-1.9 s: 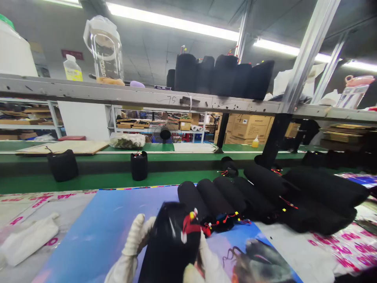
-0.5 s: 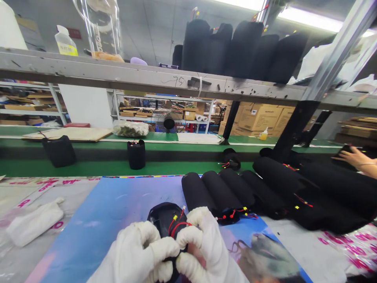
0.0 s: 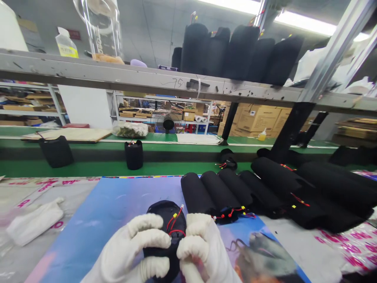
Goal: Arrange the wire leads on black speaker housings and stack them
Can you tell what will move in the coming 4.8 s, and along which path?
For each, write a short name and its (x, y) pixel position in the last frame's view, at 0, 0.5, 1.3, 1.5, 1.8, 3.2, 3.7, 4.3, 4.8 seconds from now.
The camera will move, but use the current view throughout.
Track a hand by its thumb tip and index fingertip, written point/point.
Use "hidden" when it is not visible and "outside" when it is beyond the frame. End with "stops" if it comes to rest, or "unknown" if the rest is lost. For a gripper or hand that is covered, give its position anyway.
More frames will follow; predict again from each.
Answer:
black speaker housing with wire leads: (165, 236) (162, 245) (160, 242) (162, 243) (160, 248) (160, 234) (155, 160) (149, 160) (149, 160)
black speaker housing with wire leads: (196, 194) (196, 194) (196, 194) (196, 194) (196, 194) (196, 194) (172, 194) (165, 233) (162, 240)
left hand: (165, 256)/(164, 238) (116, 215)/(122, 204) (157, 210)/(164, 204) (158, 207)/(164, 201) (153, 210)/(165, 212) (169, 226)/(161, 185) (162, 147)/(155, 139) (170, 246)/(152, 200) (172, 236)/(148, 198)
right hand: (189, 252)/(183, 265) (173, 194)/(171, 198) (169, 211)/(161, 217) (171, 215)/(166, 224) (172, 204)/(165, 200) (170, 181)/(169, 184) (169, 216)/(173, 181) (184, 228)/(179, 201) (213, 201)/(217, 184)

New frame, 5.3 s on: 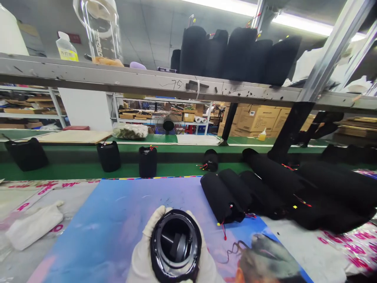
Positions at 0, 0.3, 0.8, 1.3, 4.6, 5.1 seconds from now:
black speaker housing with wire leads: (176, 245) (173, 247) (172, 250) (172, 249) (169, 246) (171, 236)
left hand: (154, 221)/(160, 212) (175, 241)/(159, 206) (174, 253)/(161, 216) (170, 248)/(167, 214) (156, 212)/(159, 191) unknown

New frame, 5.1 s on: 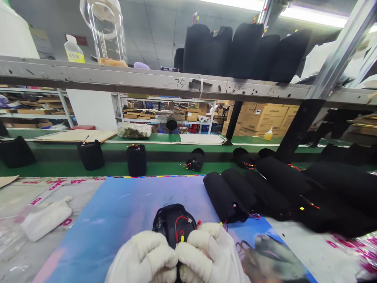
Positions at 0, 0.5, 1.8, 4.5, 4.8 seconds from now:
black speaker housing with wire leads: (174, 232) (173, 233) (176, 243) (155, 153) (149, 155)
black speaker housing with wire leads: (196, 160) (196, 160) (196, 160) (179, 158) (197, 164)
right hand: (186, 254)/(173, 248) (205, 254)/(197, 236) (180, 205)/(180, 203) (178, 154)/(182, 153) unknown

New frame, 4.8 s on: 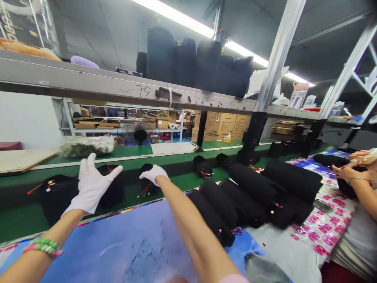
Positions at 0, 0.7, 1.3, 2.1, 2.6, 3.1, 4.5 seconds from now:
black speaker housing with wire leads: (210, 216) (209, 236) (184, 250) outside outside outside outside
black speaker housing with wire leads: (224, 204) (224, 204) (209, 228) (202, 218) stops
black speaker housing with wire leads: (171, 184) (233, 196) (252, 205) (246, 207) stops
left hand: (120, 164)/(94, 154) (212, 196)/(209, 187) (206, 211)/(206, 197) outside/(134, 242) outside/(135, 277) outside/(126, 276) outside

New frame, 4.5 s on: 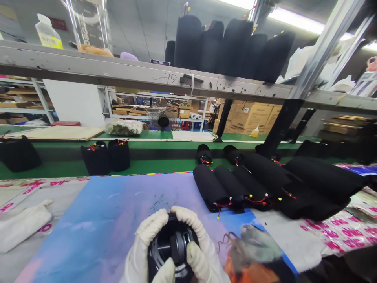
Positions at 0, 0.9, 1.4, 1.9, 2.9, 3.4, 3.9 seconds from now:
black speaker housing with wire leads: (173, 251) (175, 254) (165, 240) (165, 242) (163, 242) (167, 237) (163, 238)
left hand: (164, 253)/(162, 221) (142, 231)/(150, 217) (134, 246)/(139, 209) (158, 254)/(129, 225) unknown
right hand: (191, 247)/(179, 216) (196, 233)/(186, 209) (176, 268)/(188, 215) (184, 265)/(189, 216) (168, 221)/(155, 206) (203, 239)/(195, 232) (180, 254)/(182, 246)

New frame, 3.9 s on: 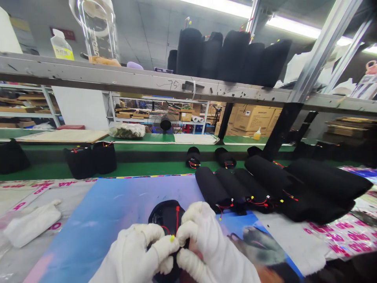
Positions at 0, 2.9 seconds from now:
black speaker housing with wire leads: (168, 234) (181, 234)
left hand: (166, 237)/(162, 269) (176, 251)/(177, 253)
right hand: (184, 249)/(185, 242) (191, 263)/(183, 231)

